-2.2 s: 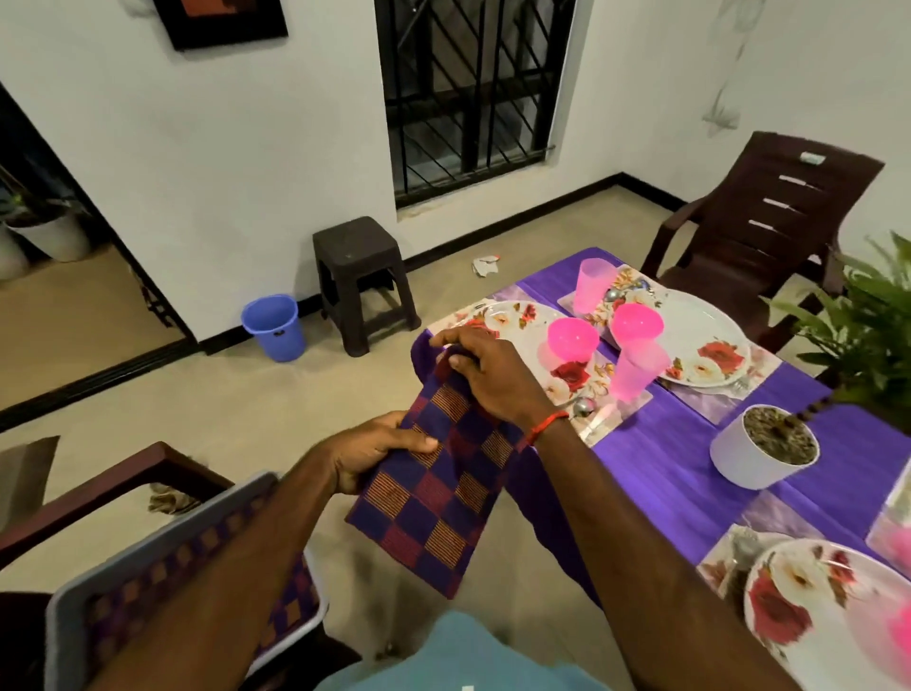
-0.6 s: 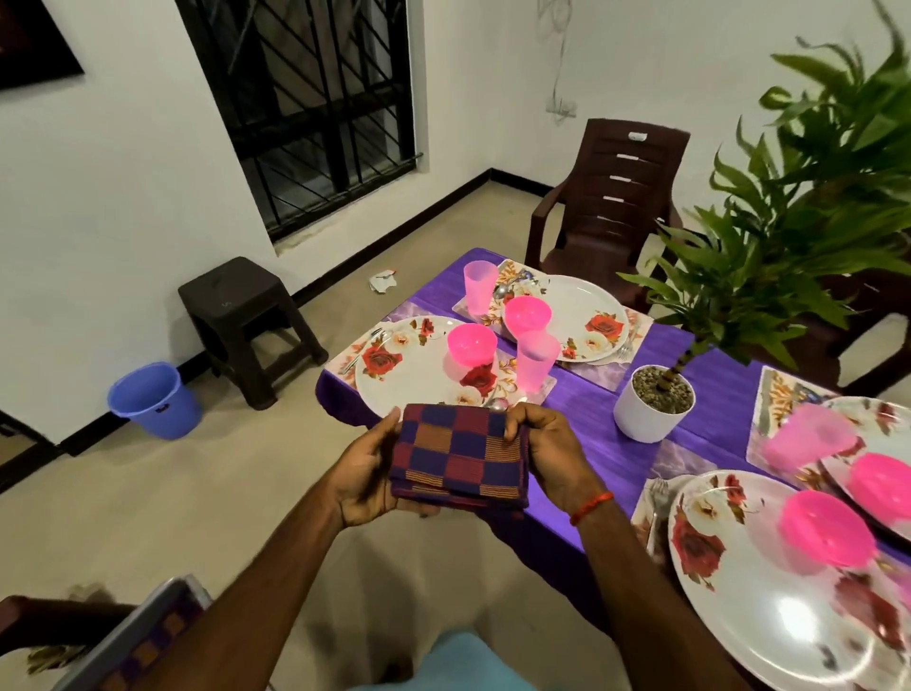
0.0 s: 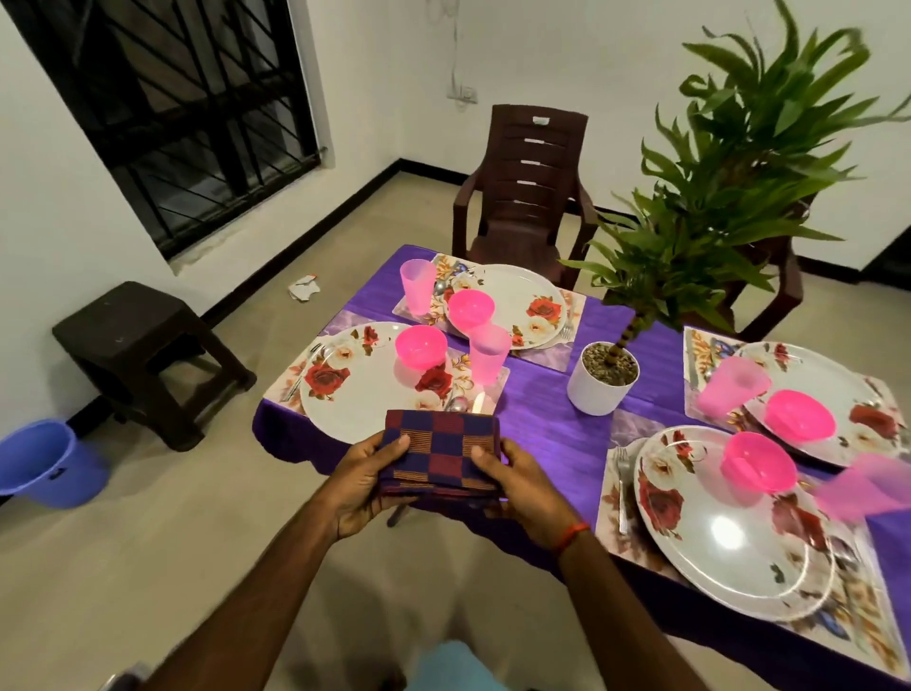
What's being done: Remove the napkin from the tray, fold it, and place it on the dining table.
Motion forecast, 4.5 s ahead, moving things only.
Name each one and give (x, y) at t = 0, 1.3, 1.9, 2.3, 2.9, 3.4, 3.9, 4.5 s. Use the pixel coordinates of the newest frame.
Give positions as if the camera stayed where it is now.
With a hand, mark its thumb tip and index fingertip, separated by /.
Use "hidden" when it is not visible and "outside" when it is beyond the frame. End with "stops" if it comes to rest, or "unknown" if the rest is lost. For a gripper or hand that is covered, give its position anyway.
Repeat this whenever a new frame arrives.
purple and orange checkered napkin: (440, 452) (534, 411) (532, 404) (532, 398) (531, 391) (536, 399) (536, 399) hidden
left hand: (411, 442)/(417, 437) (501, 414)/(498, 410) (498, 410)/(494, 404) (496, 402)/(493, 399) (497, 411)/(482, 389) (455, 441)/(426, 404) (339, 542)/(281, 503) (199, 556)/(135, 559)
right hand: (477, 446)/(471, 447) (556, 428)/(563, 431) (556, 418)/(561, 420) (557, 417)/(565, 411) (514, 419)/(522, 401) (455, 439)/(459, 405) (348, 533)/(347, 481) (205, 550)/(194, 511)

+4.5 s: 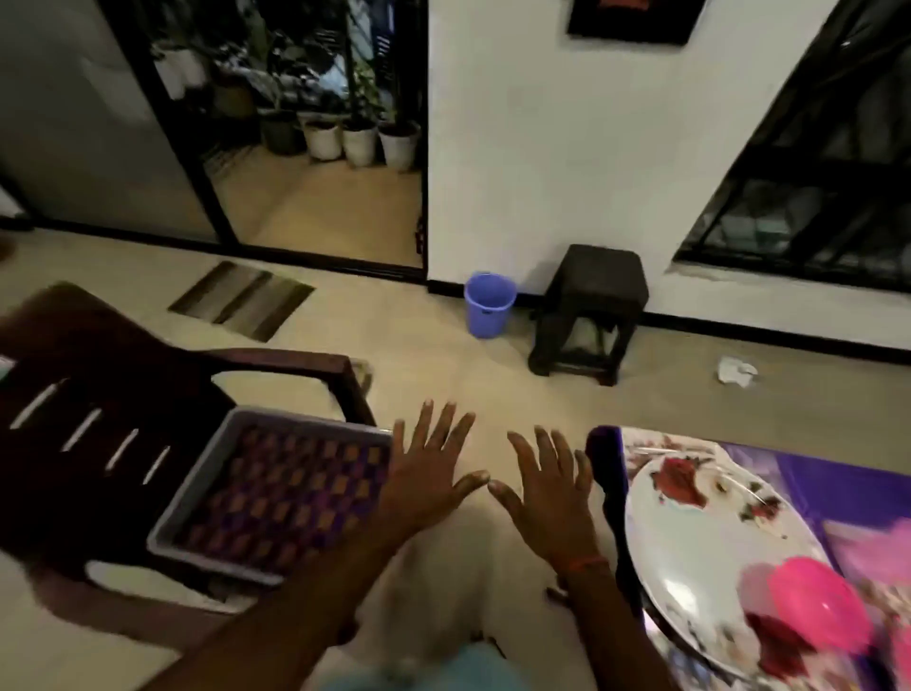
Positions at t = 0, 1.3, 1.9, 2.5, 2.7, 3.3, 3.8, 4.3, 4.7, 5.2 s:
purple and orange checkered napkin: (249, 492) (249, 492) (249, 492) (249, 492) (249, 492) (247, 489) (249, 484) (259, 455) (222, 451) (252, 391)
left hand: (485, 472)/(466, 423) (327, 461)/(287, 446) (305, 479)/(271, 481) (294, 507)/(285, 509) (291, 506)/(286, 511) (289, 505)/(290, 505) (277, 495)/(277, 501) (228, 458)/(225, 462) (167, 406)/(168, 409) (166, 349)/(187, 344)
right hand: (492, 477)/(512, 444) (338, 448)/(338, 414) (305, 469)/(302, 446) (310, 478)/(301, 472) (307, 475)/(304, 474) (307, 472)/(303, 475) (295, 465)/(295, 465) (280, 444)/(273, 411) (258, 408)/(276, 413) (300, 343)/(298, 348)

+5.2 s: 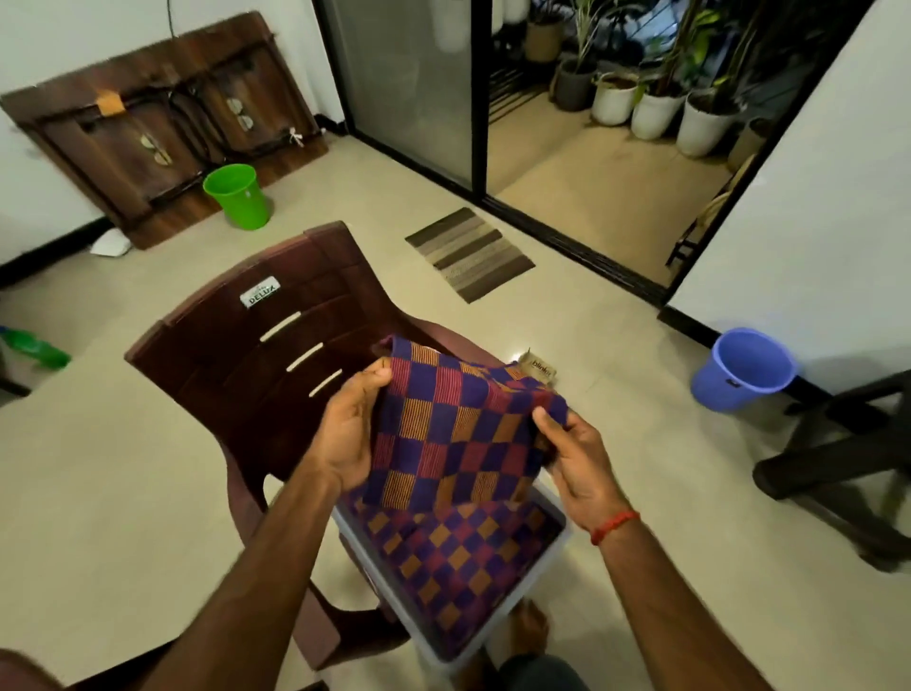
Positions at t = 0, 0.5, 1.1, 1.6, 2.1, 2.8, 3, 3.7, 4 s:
purple and orange checkered napkin: (455, 427) (637, 422) (896, 449) outside outside outside outside outside outside
left hand: (398, 376)/(418, 366) (558, 374)/(548, 367) (803, 362)/(785, 360) outside outside outside outside outside outside
right hand: (535, 411)/(525, 402) (753, 419)/(757, 405) outside outside outside outside outside outside outside

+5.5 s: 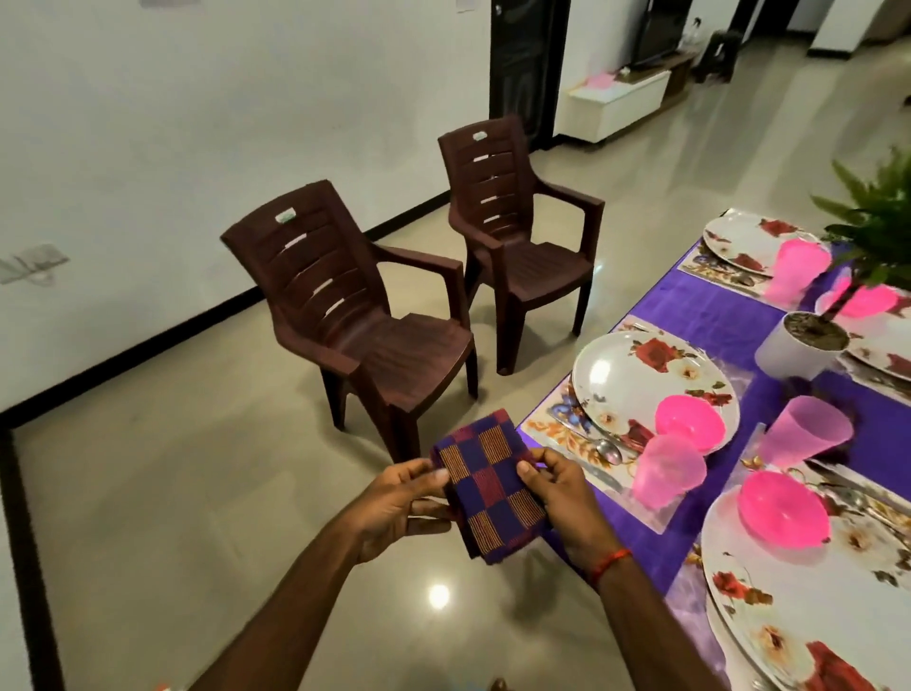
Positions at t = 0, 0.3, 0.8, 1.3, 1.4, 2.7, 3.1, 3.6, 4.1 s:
purple and orange checkered napkin: (490, 486) (513, 472) (549, 484) (586, 540) (592, 542) (611, 521) stops
left hand: (447, 473)/(451, 471) (493, 472)/(491, 461) (527, 465)/(537, 465) (567, 505)/(566, 507) (569, 509)/(569, 510) (654, 565)/(656, 567) outside/(812, 675) outside outside
right hand: (520, 462)/(513, 456) (538, 459)/(538, 454) (564, 486)/(580, 487) (608, 546)/(630, 540) (617, 551)/(644, 544) (678, 613)/(696, 613) outside outside outside

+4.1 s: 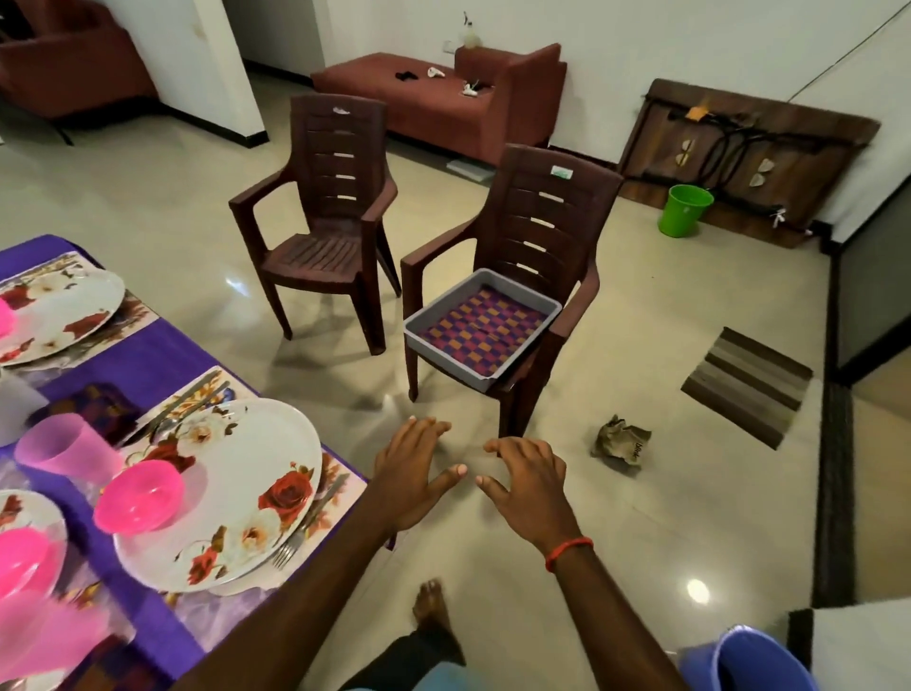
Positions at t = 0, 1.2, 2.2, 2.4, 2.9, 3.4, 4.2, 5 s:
purple and orange checkered napkin: (498, 313) (498, 313) (498, 313) (498, 313) (498, 313) (504, 315) (496, 304) (471, 249)
left hand: (466, 465)/(448, 422) (500, 304)/(487, 291) (494, 320)/(487, 313) (487, 330)/(483, 321) (484, 329)/(484, 332) (477, 333)/(480, 331) (496, 287)/(492, 288) (465, 192)/(469, 195)
right hand: (478, 476)/(484, 448) (508, 313)/(515, 298) (495, 327)/(503, 325) (495, 335)/(502, 333) (500, 337)/(504, 339) (501, 338)/(504, 339) (517, 285)/(518, 291) (488, 239)/(472, 252)

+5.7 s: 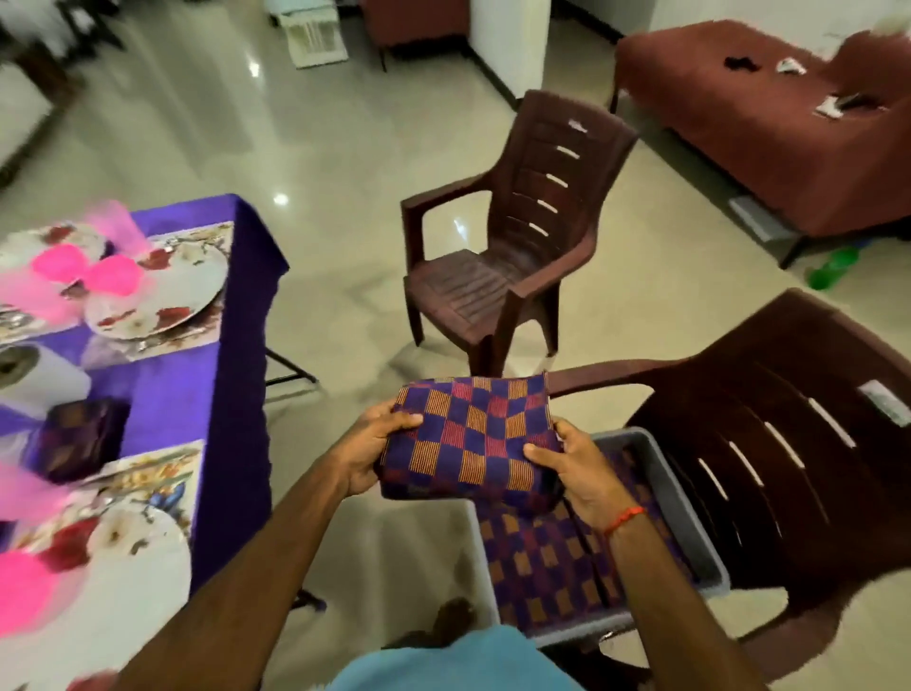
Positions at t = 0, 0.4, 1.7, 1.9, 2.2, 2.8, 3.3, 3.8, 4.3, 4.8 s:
purple and orange checkered napkin: (470, 442) (371, 523) hidden hidden hidden hidden hidden hidden outside outside
left hand: (423, 425)/(431, 410) (315, 554)/(315, 519) unknown
right hand: (521, 451)/(524, 424) (430, 479)/(417, 475) outside outside outside outside unknown

